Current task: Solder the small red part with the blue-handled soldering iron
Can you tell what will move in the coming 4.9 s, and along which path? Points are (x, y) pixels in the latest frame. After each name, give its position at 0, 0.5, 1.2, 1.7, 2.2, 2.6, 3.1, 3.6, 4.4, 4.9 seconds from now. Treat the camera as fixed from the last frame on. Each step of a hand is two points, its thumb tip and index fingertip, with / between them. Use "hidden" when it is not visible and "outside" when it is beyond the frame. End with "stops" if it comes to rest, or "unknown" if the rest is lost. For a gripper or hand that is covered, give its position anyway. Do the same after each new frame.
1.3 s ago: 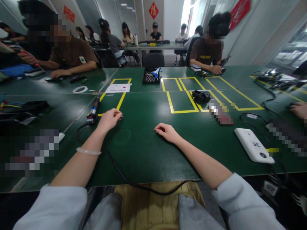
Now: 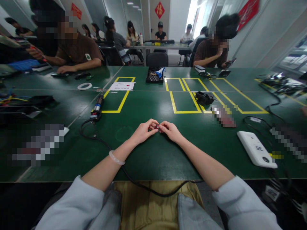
blue-and-black corded soldering iron: (97, 107) (97, 107) (99, 105) (117, 108) (138, 111) (153, 116) (154, 117) (154, 116) (132, 110) (95, 107)
left hand: (158, 130)/(158, 125) (158, 129)/(158, 128) (107, 115)/(96, 108) unknown

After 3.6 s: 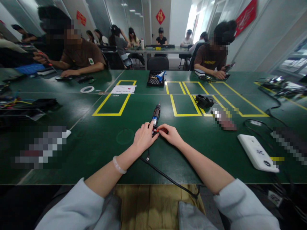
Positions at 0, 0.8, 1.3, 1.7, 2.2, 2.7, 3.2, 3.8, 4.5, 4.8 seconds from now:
blue-and-black corded soldering iron: (155, 119) (133, 114) (98, 110) (99, 106) (99, 111) (99, 111) (99, 111) (99, 111) (98, 110) (104, 111)
left hand: (157, 134)/(154, 122) (134, 124)/(131, 115) (101, 117)/(97, 112) (105, 114)/(101, 114) (159, 133)/(160, 129) (158, 133)/(157, 129) (158, 133)/(159, 129) (157, 132)/(159, 129) (104, 119)/(97, 119) (110, 122)/(104, 119)
right hand: (160, 132)/(157, 131) (160, 129)/(158, 133) (162, 125)/(159, 131) (162, 125)/(159, 131) (159, 134)/(158, 130) (158, 133)/(159, 131) (159, 130)/(159, 132) (159, 133)/(160, 130) stops

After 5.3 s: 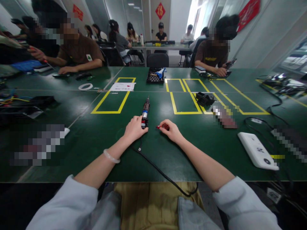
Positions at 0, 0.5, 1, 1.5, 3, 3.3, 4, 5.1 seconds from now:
blue-and-black corded soldering iron: (145, 114) (157, 118) (157, 117) (152, 115) (102, 107) stops
small red part: (158, 127) (158, 128) (157, 128) (147, 127) (149, 127) (158, 128) stops
left hand: (147, 128)/(143, 119) (156, 134)/(155, 122) (159, 130)/(156, 118) (151, 128)/(151, 116) (152, 123)/(152, 123) (158, 131)/(157, 127) stops

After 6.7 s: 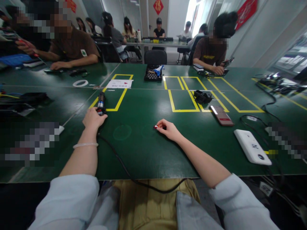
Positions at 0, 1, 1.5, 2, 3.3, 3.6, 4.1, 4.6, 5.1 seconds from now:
blue-and-black corded soldering iron: (101, 104) (153, 116) (154, 115) (151, 113) (101, 105) stops
small red part: (156, 127) (156, 125) (155, 125) (147, 125) (112, 112) (150, 126) (154, 128) stops
left hand: (107, 115)/(98, 109) (153, 132)/(151, 121) (155, 131)/(152, 118) (151, 125)/(148, 114) (115, 110)/(114, 110) (150, 126)/(152, 123) (154, 130)/(156, 124) (155, 131)/(155, 126) (147, 121)/(148, 119)

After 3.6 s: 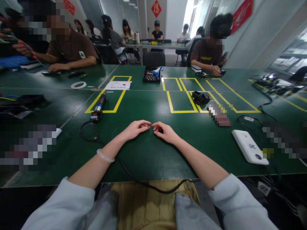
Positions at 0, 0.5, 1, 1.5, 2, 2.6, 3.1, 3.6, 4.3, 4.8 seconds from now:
blue-and-black corded soldering iron: (99, 107) (99, 107) (99, 107) (99, 107) (99, 106) (114, 108) (152, 117) (155, 118) (154, 116) (121, 106)
small red part: (149, 127) (152, 129) (154, 128) (152, 128) (152, 130) (152, 129) (156, 127) (154, 128) (151, 127) hidden
left hand: (149, 128)/(150, 124) (152, 132)/(154, 125) (153, 133)/(153, 128) (145, 123)/(146, 120) (107, 117)/(96, 111) (121, 119)/(115, 112) (151, 131)/(151, 118) (155, 132)/(154, 120) (153, 128)/(152, 117) (123, 116)/(117, 109)
right hand: (155, 133)/(152, 127) (154, 132)/(154, 130) (155, 129)/(155, 130) (154, 130)/(154, 129) (154, 131)/(154, 129) (155, 130)/(155, 128) (156, 129)/(157, 127) stops

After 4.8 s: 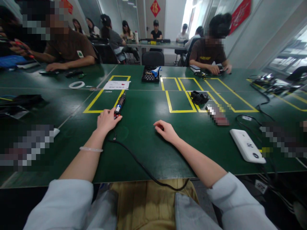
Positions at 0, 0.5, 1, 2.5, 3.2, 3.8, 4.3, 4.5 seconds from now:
blue-and-black corded soldering iron: (119, 106) (96, 105) (96, 104) (96, 107) (96, 107) (96, 106) (113, 107) (125, 108)
small red part: hidden hidden hidden (153, 128) (152, 128) (152, 126) (151, 124) (151, 122)
left hand: (121, 116)/(115, 109) (99, 114)/(91, 110) (96, 111)/(92, 112) (153, 132)/(153, 128) (128, 115)/(127, 111) (103, 118)/(93, 112) (119, 120)/(114, 113) (129, 122)/(125, 113)

